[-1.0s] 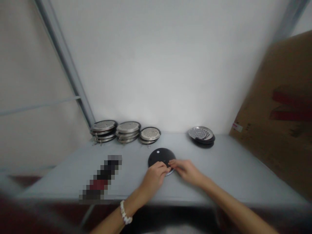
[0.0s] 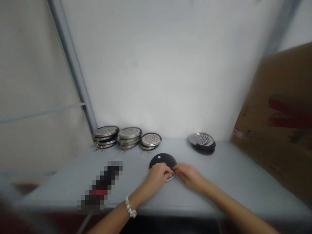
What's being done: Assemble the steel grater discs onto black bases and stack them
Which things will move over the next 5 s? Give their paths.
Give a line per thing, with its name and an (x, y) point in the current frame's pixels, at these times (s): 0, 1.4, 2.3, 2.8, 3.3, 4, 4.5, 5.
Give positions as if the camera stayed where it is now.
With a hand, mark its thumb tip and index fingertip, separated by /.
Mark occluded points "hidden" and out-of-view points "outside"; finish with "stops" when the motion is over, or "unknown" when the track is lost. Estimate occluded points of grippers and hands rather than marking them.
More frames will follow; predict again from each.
assembled steel grater with black base: (163, 166) (151, 137) stops
round black base: (207, 146) (207, 146) (203, 147) (203, 146) (175, 169) (176, 172) (179, 170) (180, 163)
rimmed steel grater disc: (201, 140) (201, 140) (200, 139) (198, 137) (168, 158) (170, 161) (165, 166) (159, 164)
flat perforated steel insert: (199, 140) (199, 140) (198, 139) (195, 137) (164, 161) (159, 164) (161, 168) (148, 169)
left hand: (171, 172)/(174, 176) (150, 137)/(150, 138) (147, 147)/(141, 144) (159, 153)/(155, 147) (155, 159)/(153, 154) (152, 163)/(151, 162) (152, 164)/(152, 163) (138, 163)/(140, 164)
right hand: (177, 173)/(172, 173) (178, 181)/(171, 182) (204, 150)/(205, 146) (201, 148)/(203, 144) (178, 177)/(178, 169) (173, 184)/(176, 171) (173, 184)/(172, 168) (178, 180)/(184, 177)

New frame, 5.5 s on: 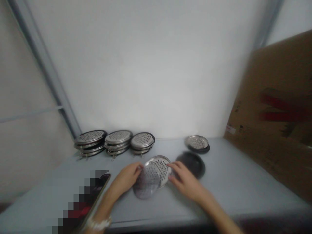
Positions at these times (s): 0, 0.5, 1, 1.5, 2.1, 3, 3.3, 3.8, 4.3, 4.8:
rimmed steel grater disc: (159, 170) (165, 173) (186, 160) (187, 160) (186, 161) (185, 160) (173, 162) (182, 155) (172, 154) (167, 157)
flat perforated steel insert: (147, 182) (149, 187) (143, 174) (156, 176) (162, 177) (160, 176) (160, 178) (160, 178) (161, 182) (162, 184)
shallow round steel tray: hidden hidden (162, 176) (162, 176) (162, 176) (159, 176) (159, 179) (159, 179) (161, 183) (161, 184)
left hand: (138, 170)/(143, 169) (142, 173)/(150, 172) (136, 165)/(139, 163) (148, 168)/(150, 166) (155, 182)/(158, 172) (153, 174)/(155, 165) (158, 170)/(159, 158) (156, 173)/(158, 163) (154, 197)/(159, 175) (155, 202)/(160, 176)
right hand: (171, 176)/(168, 166) (181, 170)/(180, 169) (201, 159)/(201, 158) (201, 159)/(201, 158) (201, 159)/(200, 157) (198, 160)/(199, 158) (188, 160)/(187, 159) (192, 155)/(191, 155) (184, 161)/(180, 159) (180, 166)/(173, 162)

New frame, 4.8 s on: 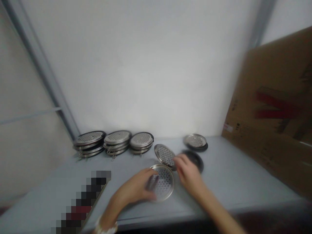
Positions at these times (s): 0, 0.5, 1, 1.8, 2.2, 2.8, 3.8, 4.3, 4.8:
round black base: (194, 161) (194, 161) (194, 161) (194, 161) (194, 161) (194, 161) (187, 164) (187, 173) (178, 174)
rimmed steel grater disc: (166, 156) (166, 157) (177, 155) (158, 181) (157, 183) (156, 183) (160, 183) (158, 182) (164, 182)
left hand: (154, 201)/(159, 175) (154, 201)/(159, 176) (153, 200)/(159, 176) (149, 173)/(151, 173) (147, 172)/(152, 170) (149, 172)/(151, 171) (157, 211)/(161, 168) (149, 208)/(158, 167) (159, 211)/(164, 170)
right hand: (179, 165)/(172, 161) (183, 164)/(174, 159) (189, 160)/(183, 155) (146, 213)/(149, 198) (148, 216)/(152, 178) (148, 217)/(151, 183) (197, 156)/(198, 152) (197, 164)/(196, 162) (185, 169)/(183, 166)

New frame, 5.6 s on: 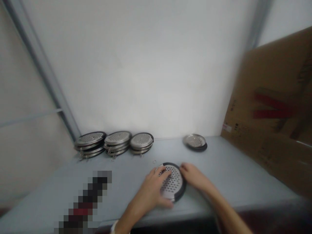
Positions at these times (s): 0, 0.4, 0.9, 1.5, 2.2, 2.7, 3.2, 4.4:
round black base: (176, 181) (171, 165) (184, 169) (177, 171) (166, 171) (169, 169) stops
small metal ring clip: (155, 162) (155, 162) (155, 162) (160, 169) (148, 176) (150, 177) (151, 177) (170, 168)
left hand: (171, 208)/(171, 172) (168, 179)/(172, 162) (155, 163)/(159, 158) (154, 171)/(159, 172) (144, 179)/(151, 175) (145, 177)/(151, 176) (149, 179)/(149, 180) (155, 174)/(157, 175)
right hand: (180, 167)/(180, 174) (182, 156)/(179, 153) (189, 155)/(189, 154) (178, 192)/(176, 161) (167, 179)/(168, 164) (172, 167)/(170, 165) (173, 167)/(171, 167) (165, 169)/(168, 171)

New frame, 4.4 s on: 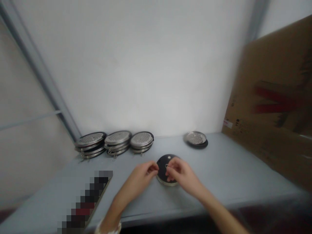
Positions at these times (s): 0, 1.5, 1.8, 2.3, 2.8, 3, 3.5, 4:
small metal ring clip: (167, 166) (170, 162) (170, 162) (166, 169) (163, 174) (164, 173) (169, 169) (169, 169)
left hand: (156, 173)/(158, 174) (150, 179)/(151, 176) (148, 180)/(150, 178) (159, 172)/(160, 171) (163, 172)/(166, 173) stops
right hand: (165, 168)/(169, 170) (171, 161)/(172, 161) (172, 161)/(172, 160) (169, 172)/(165, 174) (163, 175)/(163, 176) (163, 174)/(164, 174) (167, 170)/(168, 173) (168, 170)/(164, 171)

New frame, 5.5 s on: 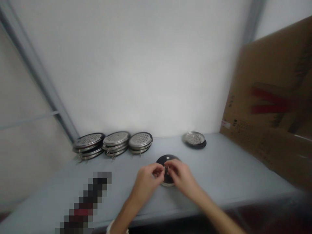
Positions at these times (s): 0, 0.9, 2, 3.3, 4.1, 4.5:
small metal ring clip: (166, 169) (164, 173) (165, 171) (164, 173) (166, 175) (166, 176)
left hand: (163, 173)/(166, 175) (159, 177)/(162, 180) (165, 172)/(164, 176) (165, 174)/(163, 179) (166, 179)/(164, 181) (166, 181)/(164, 182)
right hand: (170, 169)/(165, 168) (170, 174)/(165, 177) (163, 173)/(167, 176) (165, 174)/(167, 180) (167, 176)/(170, 184) (167, 178)/(169, 186)

